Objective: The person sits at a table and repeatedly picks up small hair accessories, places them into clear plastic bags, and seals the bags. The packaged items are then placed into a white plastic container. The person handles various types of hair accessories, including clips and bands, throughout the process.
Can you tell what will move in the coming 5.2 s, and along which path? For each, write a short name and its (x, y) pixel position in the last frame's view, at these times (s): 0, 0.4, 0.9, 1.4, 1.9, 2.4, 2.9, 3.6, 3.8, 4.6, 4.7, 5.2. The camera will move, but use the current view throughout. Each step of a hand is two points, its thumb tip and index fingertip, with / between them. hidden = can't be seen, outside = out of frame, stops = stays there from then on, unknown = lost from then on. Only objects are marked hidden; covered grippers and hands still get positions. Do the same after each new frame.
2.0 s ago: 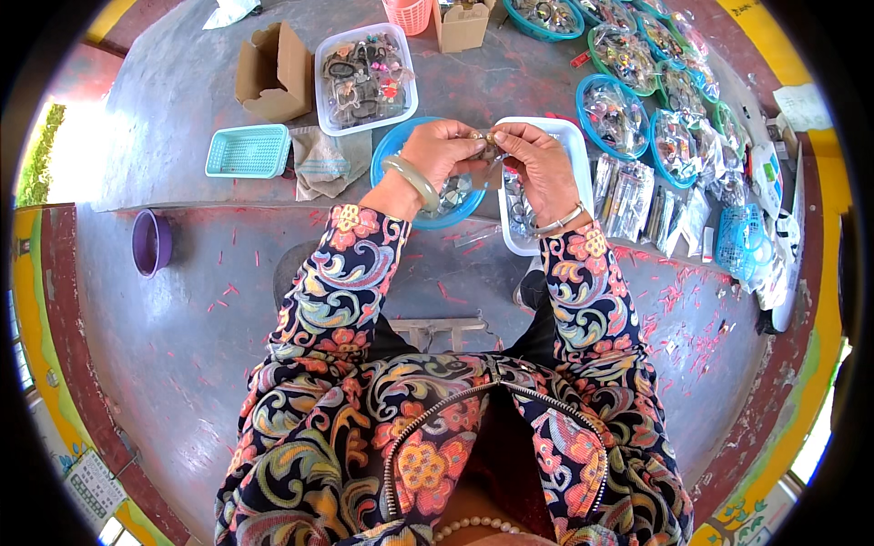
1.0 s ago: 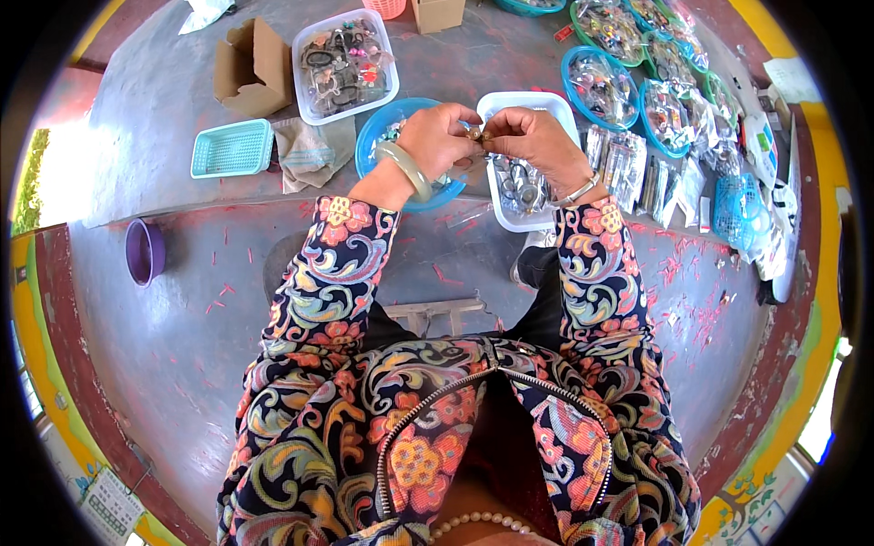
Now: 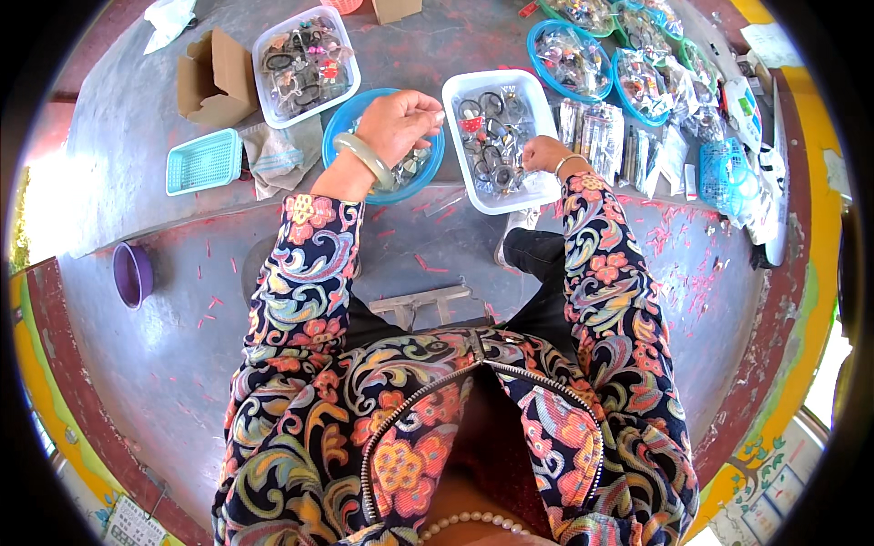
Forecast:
bagged hair tie with brown beads: (520, 158) (535, 138) (532, 161) (526, 167) hidden hidden hidden hidden hidden hidden hidden hidden
bagged hair tie with orange disc: hidden hidden hidden hidden hidden hidden (391, 175) (423, 70) (419, 72) (425, 84) stops
left hand: (435, 112)/(438, 111) (433, 111)/(436, 110) (435, 108)/(438, 108) (435, 109)/(438, 110) (381, 78)/(388, 78) (246, 68)/(262, 67) (273, 61)/(291, 62) (406, 89)/(415, 92) (398, 89)/(406, 87) stops
right hand: (527, 166)/(528, 162) (545, 139)/(549, 137) (547, 166)/(539, 168) (535, 176)/(529, 175) (513, 149)/(515, 151) (389, 163)/(397, 159) (391, 163)/(396, 162) (448, 75)/(436, 78) (452, 66)/(436, 77) (454, 64)/(439, 72) stops

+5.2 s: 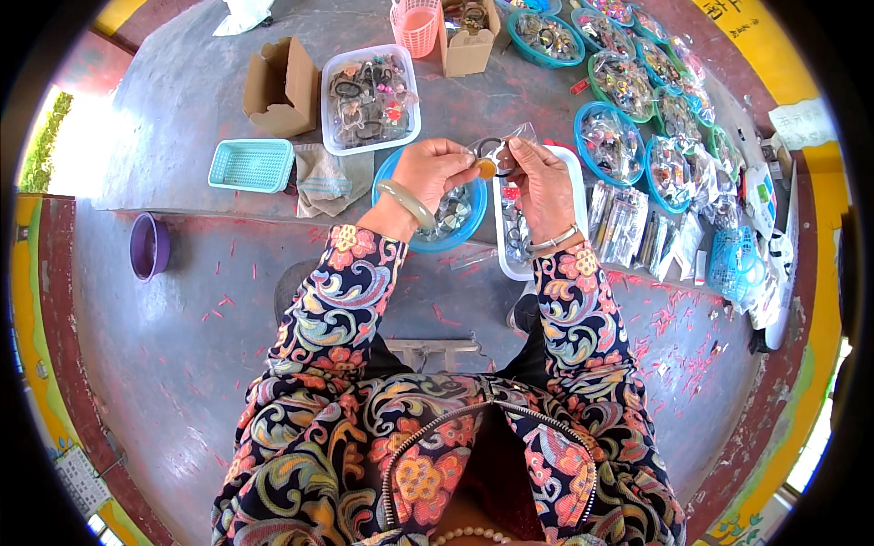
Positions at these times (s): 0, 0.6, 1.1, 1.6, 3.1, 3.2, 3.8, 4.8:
bagged hair tie with orange disc: (493, 157) (483, 150) (483, 145) (486, 150) (477, 169) (477, 170) (484, 153) (468, 147)
left hand: (467, 153)/(472, 154) (458, 150)/(463, 145) (461, 148)/(462, 140) (469, 153)/(469, 145) (471, 181)/(472, 152) (471, 180)/(472, 150) (470, 155)/(467, 148) (453, 137)/(460, 136)
right hand: (517, 144)/(506, 144) (513, 145)/(504, 149) (504, 155)/(498, 158) (498, 165)/(497, 170) (500, 165)/(497, 163) (500, 167)/(497, 164) (509, 154)/(503, 150) (507, 166)/(503, 144)

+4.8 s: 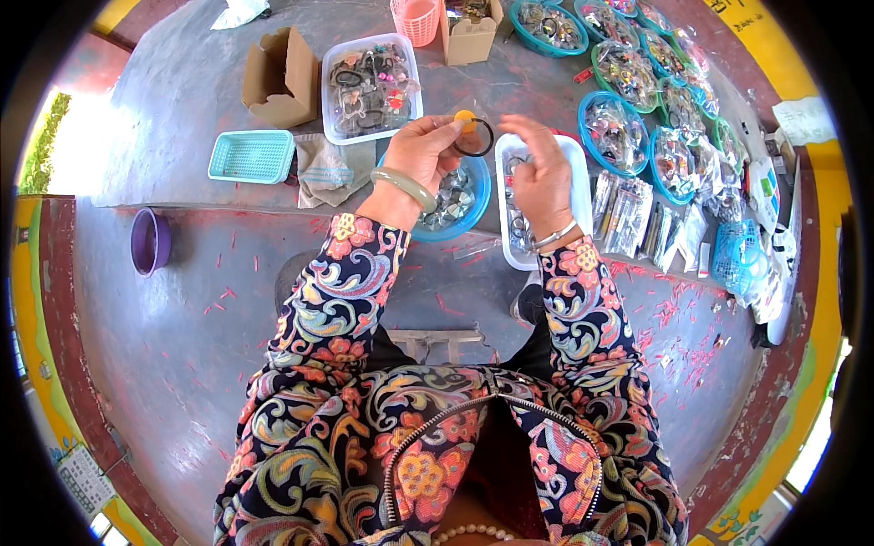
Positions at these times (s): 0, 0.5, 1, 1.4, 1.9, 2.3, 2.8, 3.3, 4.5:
bagged hair tie with orange disc: (471, 134) (509, 147) (539, 201) (520, 203) hidden hidden hidden hidden (522, 204)
bagged thin black looped hair tie: hidden hidden hidden hidden hidden hidden (457, 167) (470, 142) (502, 150)
left hand: (456, 123)/(463, 123) (481, 142)/(484, 139) (476, 136)/(484, 139) (476, 133)/(483, 136) (371, 79)/(393, 81) (390, 88)/(409, 93) (406, 94)/(424, 98) (404, 96)/(423, 100) (486, 169)/(487, 163)
right hand: (512, 153)/(507, 131) (530, 151)/(526, 147) (546, 196)/(547, 199) (535, 207)/(539, 212) (480, 183)/(481, 177) (458, 182)/(460, 160) (467, 179)/(463, 171) (477, 146)/(471, 151) (519, 147)/(512, 145)

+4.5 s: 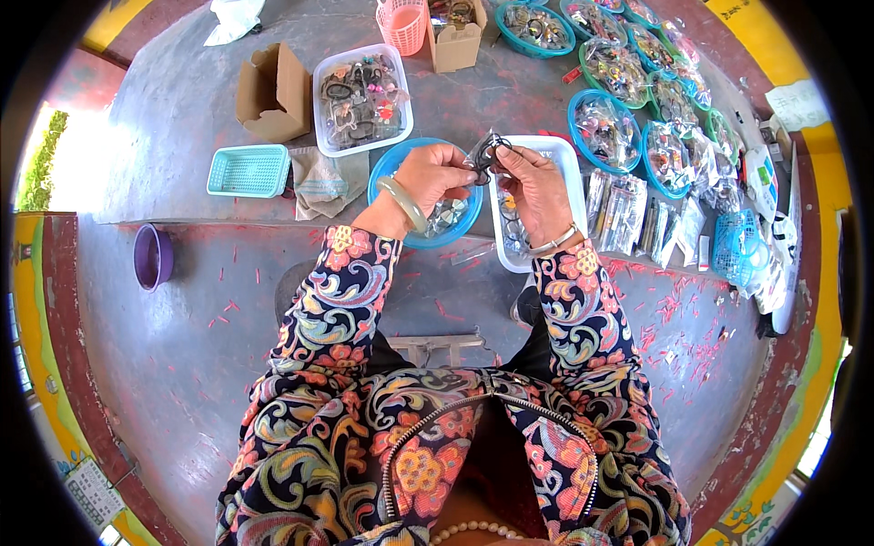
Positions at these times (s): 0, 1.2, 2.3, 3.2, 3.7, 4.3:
bagged thin black looped hair tie: (488, 156) (488, 145) (490, 176) (484, 178) (476, 181) (477, 182)
left hand: (473, 174)/(473, 169) (462, 138)/(468, 150) (470, 153)/(477, 149) stops

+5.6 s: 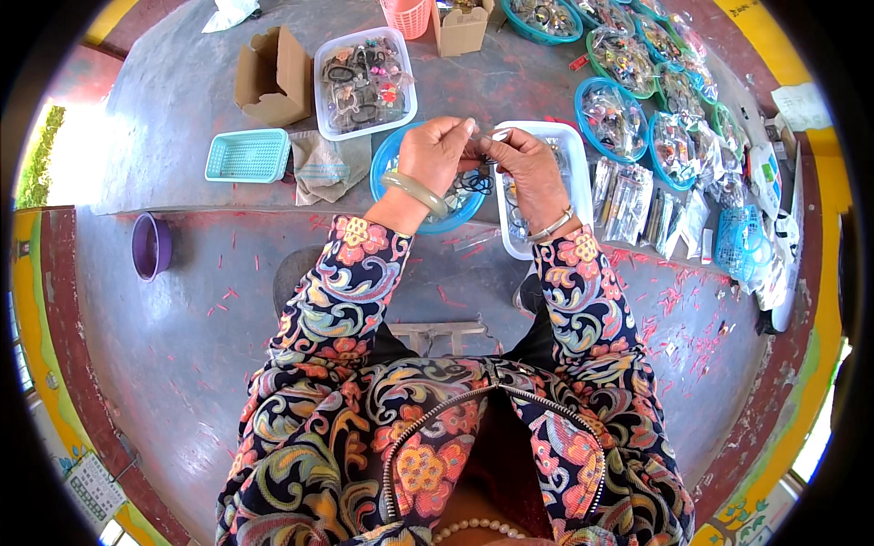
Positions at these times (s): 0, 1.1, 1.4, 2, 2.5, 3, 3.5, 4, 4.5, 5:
bagged thin black looped hair tie: (475, 172) (492, 167) (507, 179) (558, 206) (556, 211) hidden hidden hidden hidden hidden
bagged thick dark hair tie: hidden hidden hidden hidden hidden hidden hidden (466, 187) (475, 145) (462, 145)
left hand: (469, 122)/(476, 131) (484, 166)/(487, 163) (488, 169)/(488, 167) (481, 151)/(479, 153) (481, 148)/(479, 151) (404, 81)/(417, 83) (367, 77)/(383, 81) (379, 80)/(396, 84) (419, 104)/(430, 106) (432, 154)/(442, 147)
right hand: (486, 144)/(486, 142) (510, 157)/(510, 151) (537, 173)/(536, 165) (568, 181)/(568, 186) (576, 188)/(578, 189) (534, 167)/(533, 163) (457, 185)/(463, 180) (467, 175)/(470, 176) (500, 144)/(499, 144) (490, 143)/(489, 142)

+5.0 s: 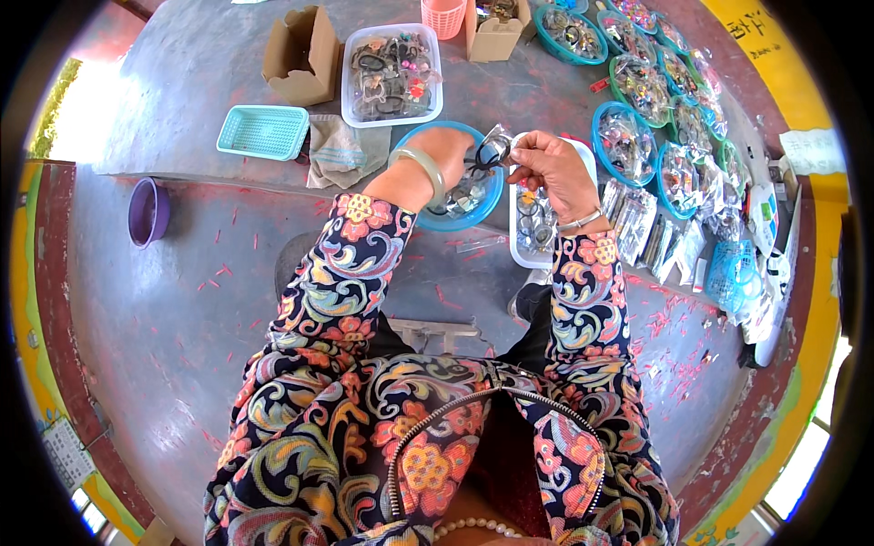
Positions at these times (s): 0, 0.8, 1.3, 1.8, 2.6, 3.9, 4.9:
bagged thick dark hair tie: (490, 150) (501, 124) (500, 140) (504, 148) (498, 158) (483, 163) (504, 135)
left hand: (457, 154)/(467, 149) (467, 100)/(481, 115) (480, 125)/(487, 123) (483, 129)/(491, 128) (486, 131)/(490, 134) (499, 135)/(492, 139) (485, 132)/(489, 126)
right hand: (517, 152)/(516, 151) (531, 144)/(527, 134) (517, 142)/(517, 135) (518, 144)/(518, 144) (524, 134)/(517, 135) (511, 141)/(504, 138) (544, 131)/(540, 131)

